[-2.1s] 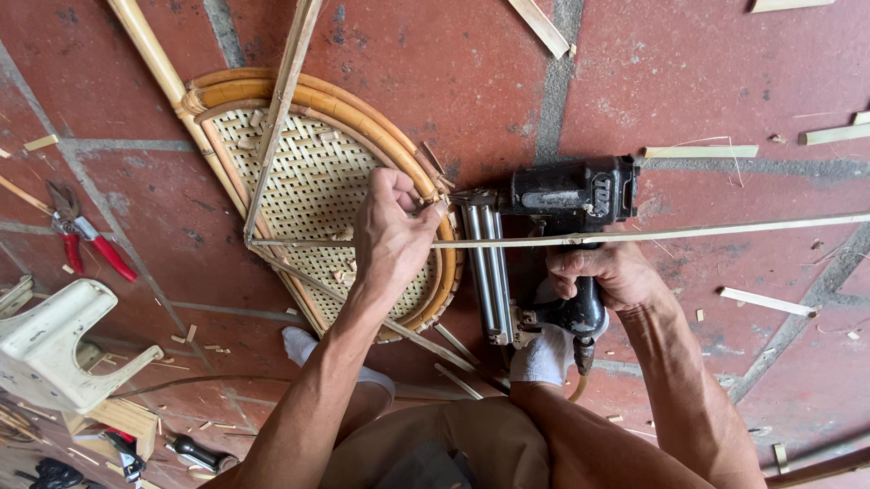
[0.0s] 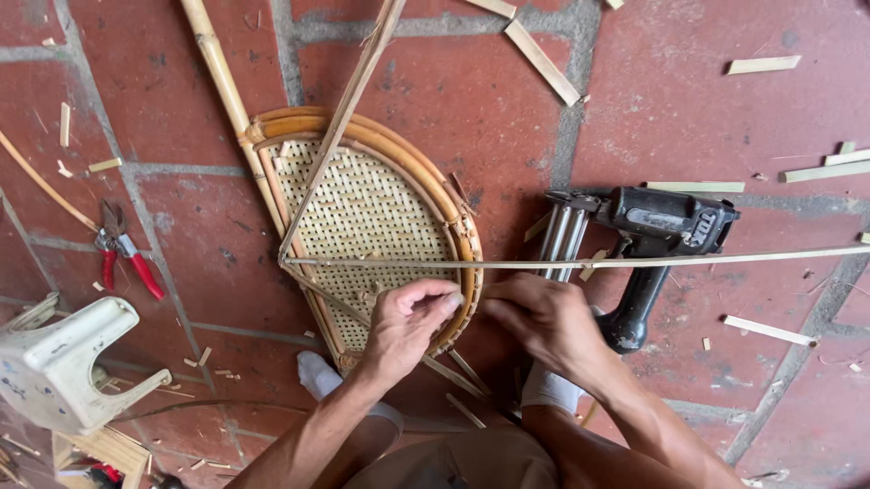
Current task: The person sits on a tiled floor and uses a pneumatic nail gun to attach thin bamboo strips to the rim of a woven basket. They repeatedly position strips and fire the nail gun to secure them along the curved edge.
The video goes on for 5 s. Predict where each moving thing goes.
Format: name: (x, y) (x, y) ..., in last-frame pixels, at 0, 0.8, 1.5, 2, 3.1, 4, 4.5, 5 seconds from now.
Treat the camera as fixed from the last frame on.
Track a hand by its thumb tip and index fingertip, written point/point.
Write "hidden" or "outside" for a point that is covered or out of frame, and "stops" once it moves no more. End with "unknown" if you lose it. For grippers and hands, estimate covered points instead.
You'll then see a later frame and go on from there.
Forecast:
small bamboo piece: (459, 293) (409, 241) (419, 238) (411, 244) (411, 237) (412, 229) stops
left hand: (452, 304)/(457, 294) (401, 242)/(396, 233) (414, 238)/(390, 238) (396, 242)/(385, 233) (378, 229)/(377, 219) (398, 228)/(378, 217) stops
right hand: (504, 295)/(489, 299) (434, 234)/(434, 229) (428, 233)/(430, 230) (422, 229)/(425, 227) (415, 227)/(425, 230) (415, 223)/(425, 224) (415, 228)/(425, 227) (651, 305)/(637, 311)

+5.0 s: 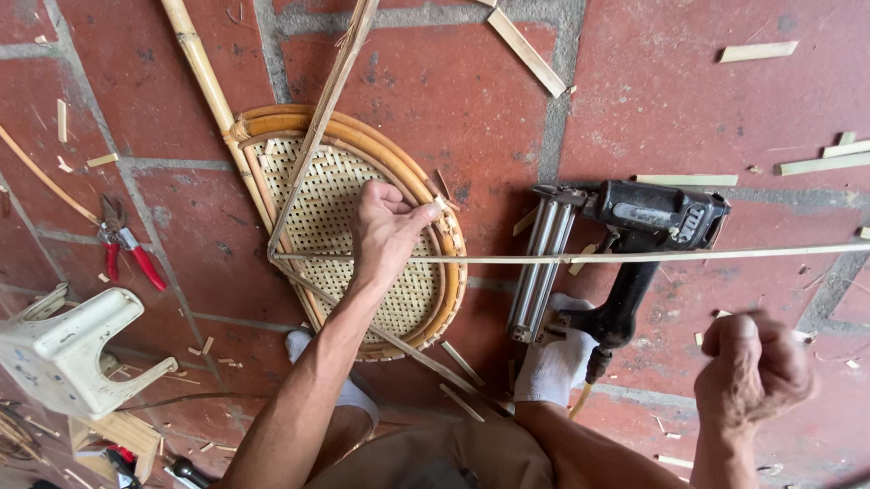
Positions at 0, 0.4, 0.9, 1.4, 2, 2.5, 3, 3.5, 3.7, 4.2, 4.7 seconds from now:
black pneumatic nail gun: (636, 236) (634, 245) (566, 234) (557, 241) (560, 244) (565, 255) (647, 259) (826, 242) (739, 235) (720, 236) outside
small bamboo piece: (442, 204) (444, 201) (448, 199) (450, 216) (451, 219) (460, 223) (469, 215) hidden hidden hidden hidden
small bamboo piece: hidden hidden hidden hidden hidden hidden hidden (412, 242) (409, 235) (397, 208) (384, 177)
left hand: (431, 203)/(403, 198) (433, 203)/(409, 197) (436, 200)/(405, 189) (440, 216)/(410, 206) (441, 218)/(412, 207) (449, 222)/(420, 211) (451, 223)/(433, 218) (396, 243)/(396, 259) (406, 241)/(401, 236) (406, 250)/(402, 254) (381, 171)/(376, 163)
right hand: (723, 298)/(704, 304) (605, 290)/(601, 259) (550, 280)/(555, 271) (545, 292)/(551, 278) (549, 295)/(551, 289) (549, 304)/(553, 298) (632, 302)/(636, 296) (816, 292)/(794, 287) (737, 288)/(718, 261) (727, 273)/(705, 263) outside/(848, 198)

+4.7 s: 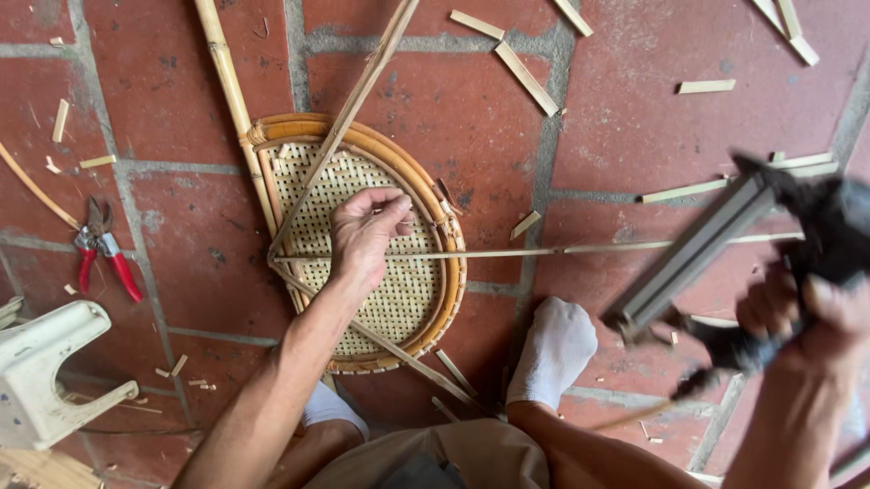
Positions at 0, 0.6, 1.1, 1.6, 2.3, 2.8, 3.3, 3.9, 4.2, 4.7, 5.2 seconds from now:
black pneumatic nail gun: (805, 258) (686, 156) (656, 187) (656, 187) (656, 187) (656, 187) (616, 208) (547, 238) (553, 239) (556, 240) (573, 237)
small bamboo piece: (409, 206) (416, 210) (425, 218) (436, 224) (434, 220) (435, 211) (439, 214) (447, 211) (450, 208) (453, 206) (445, 212)
left hand: (406, 200)/(403, 193) (413, 209)/(412, 205) (416, 216)/(419, 211) (402, 217)/(403, 209) (422, 217)/(399, 199) (427, 209)/(404, 195) (433, 208)/(408, 193) (440, 208)/(414, 191) (444, 204)/(419, 187) stops
right hand: (829, 292)/(783, 252) (692, 184)/(719, 194) (439, 218)/(431, 221) (442, 212)/(441, 219) (443, 215)/(447, 226) (673, 194)/(653, 189) (614, 218)/(602, 204) (548, 267)/(531, 253) (547, 265)/(534, 249) (545, 263)/(535, 249) (567, 252)/(555, 232)

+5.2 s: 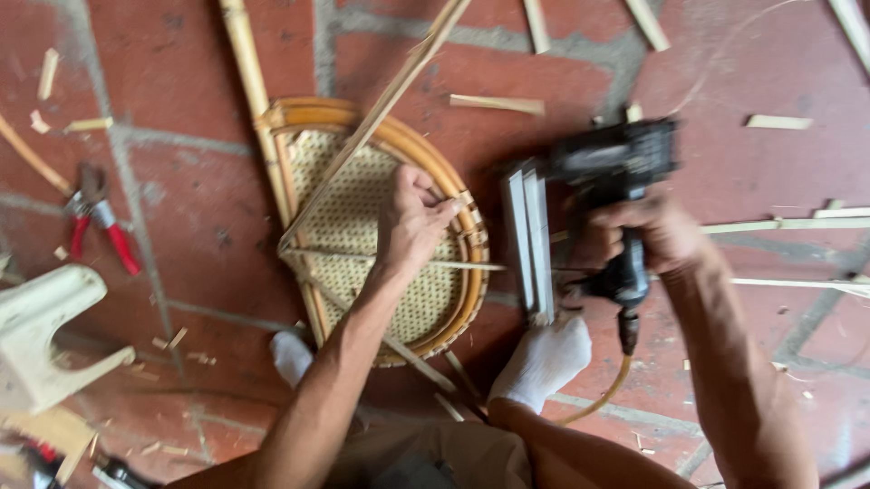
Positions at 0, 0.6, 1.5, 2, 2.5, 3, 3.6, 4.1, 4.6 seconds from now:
black pneumatic nail gun: (605, 190) (765, 173) (645, 247) (645, 247) (645, 247) (645, 247) (645, 247) (588, 221) (511, 217)
small bamboo piece: hidden hidden (417, 277) (413, 228) (425, 214) (431, 210) (431, 210) (422, 200) (435, 200)
left hand: (458, 194)/(433, 176) (388, 270)/(386, 276) (414, 277)/(416, 271) (412, 228)/(412, 216) (418, 210)/(407, 201) (422, 214)/(403, 208) (426, 204)/(402, 207) (416, 199)/(394, 205) (428, 201)/(402, 207)
right hand: (598, 218)/(581, 201) (785, 195)/(768, 186) (443, 306)/(444, 295) (461, 209)/(458, 208) (449, 202)/(450, 200) (445, 211)/(443, 206) (509, 203)/(494, 179) (601, 195)/(579, 179) (542, 214)/(532, 207)

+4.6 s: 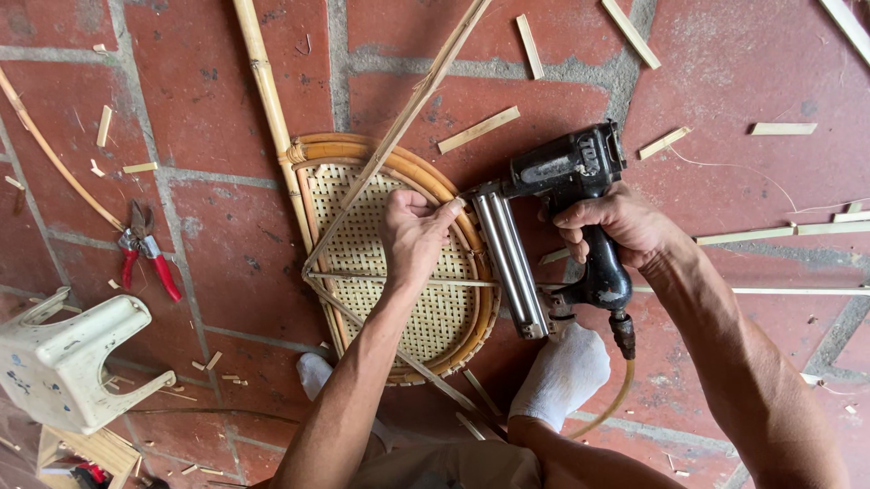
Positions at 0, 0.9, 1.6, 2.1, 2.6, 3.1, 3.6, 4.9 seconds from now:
black pneumatic nail gun: (568, 198) (545, 192) (737, 79) (737, 79) (737, 79) (737, 79) (710, 117) (606, 12)
small bamboo piece: hidden hidden hidden (482, 231) (445, 187) (453, 181) (471, 161) (486, 116)
left hand: (454, 200)/(427, 204) (449, 205)/(426, 211) (436, 237)/(442, 227) (475, 237)/(480, 225) (440, 183)/(431, 176) (447, 177)/(426, 181) (466, 159)/(445, 167) (478, 118)/(454, 125)
right hand: (562, 223)/(552, 216) (562, 216)/(557, 210) (823, 177)/(815, 174) (492, 237)/(485, 229) (471, 175)/(465, 171) (467, 177)/(461, 173) (687, 187)/(681, 183) (602, 144)/(589, 137)

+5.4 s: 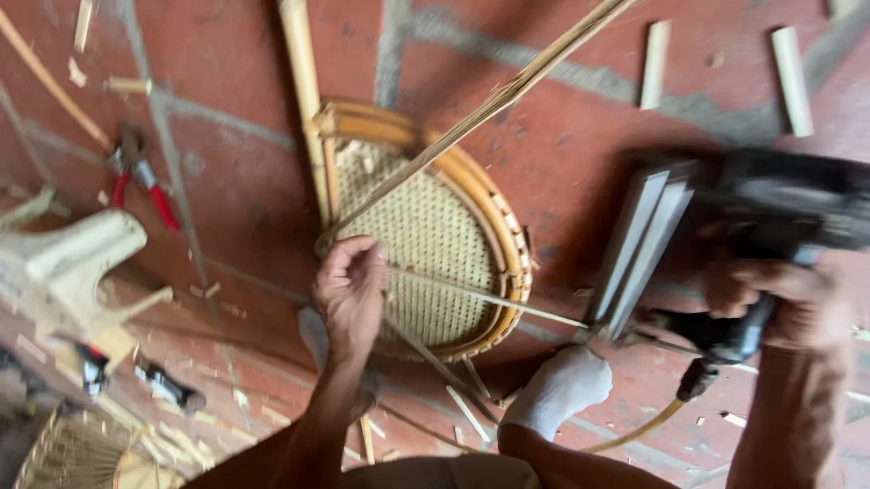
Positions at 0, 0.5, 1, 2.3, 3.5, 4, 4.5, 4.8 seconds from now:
black pneumatic nail gun: (754, 238) (793, 238) (793, 238) (793, 238) (585, 219) (587, 216) (588, 218) (610, 227)
small bamboo piece: hidden hidden (472, 273) (459, 192) (468, 202) stops
left hand: (388, 254)/(383, 245) (410, 288)/(403, 279) (465, 273)/(467, 269) (455, 194)/(435, 196) (465, 203)/(438, 217) stops
right hand: (749, 272)/(712, 245) (790, 302)/(790, 281) (482, 277)/(474, 276) (810, 259)/(796, 261) (579, 260)/(572, 233) (579, 259)/(574, 236) (582, 261)/(575, 239) (602, 264)/(598, 241)

